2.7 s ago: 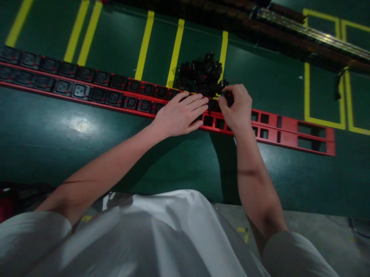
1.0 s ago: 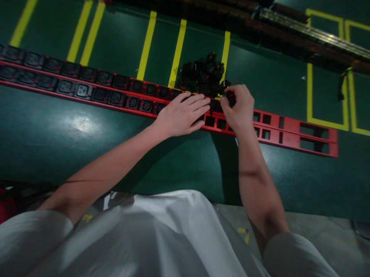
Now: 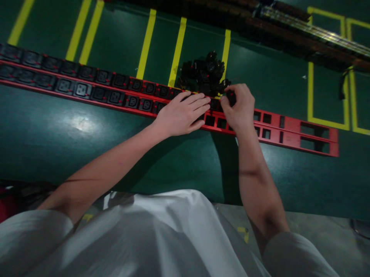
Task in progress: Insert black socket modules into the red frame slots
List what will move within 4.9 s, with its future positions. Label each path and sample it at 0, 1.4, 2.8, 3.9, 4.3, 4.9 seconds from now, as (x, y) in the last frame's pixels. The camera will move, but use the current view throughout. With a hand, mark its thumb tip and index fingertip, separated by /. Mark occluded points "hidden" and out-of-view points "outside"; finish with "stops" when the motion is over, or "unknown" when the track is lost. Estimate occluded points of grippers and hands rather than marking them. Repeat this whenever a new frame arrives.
left hand: (200, 120)/(213, 106) (203, 120)/(210, 106) (201, 123)/(213, 106) (199, 121)/(214, 106) (200, 120)/(213, 106) (199, 128)/(215, 105)

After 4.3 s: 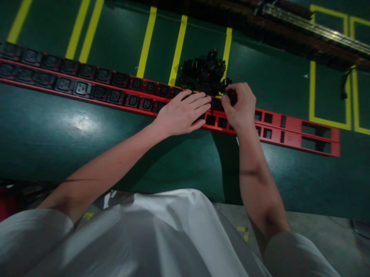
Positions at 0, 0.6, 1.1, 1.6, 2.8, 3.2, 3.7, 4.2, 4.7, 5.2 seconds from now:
left hand: (201, 119)/(214, 106) (199, 128)/(216, 104) (200, 124)/(214, 104) (200, 120)/(212, 105) (199, 122)/(217, 106) (199, 121)/(216, 106) (199, 121)/(215, 107) (201, 120)/(213, 107) (199, 120)/(215, 106) (198, 120)/(214, 106)

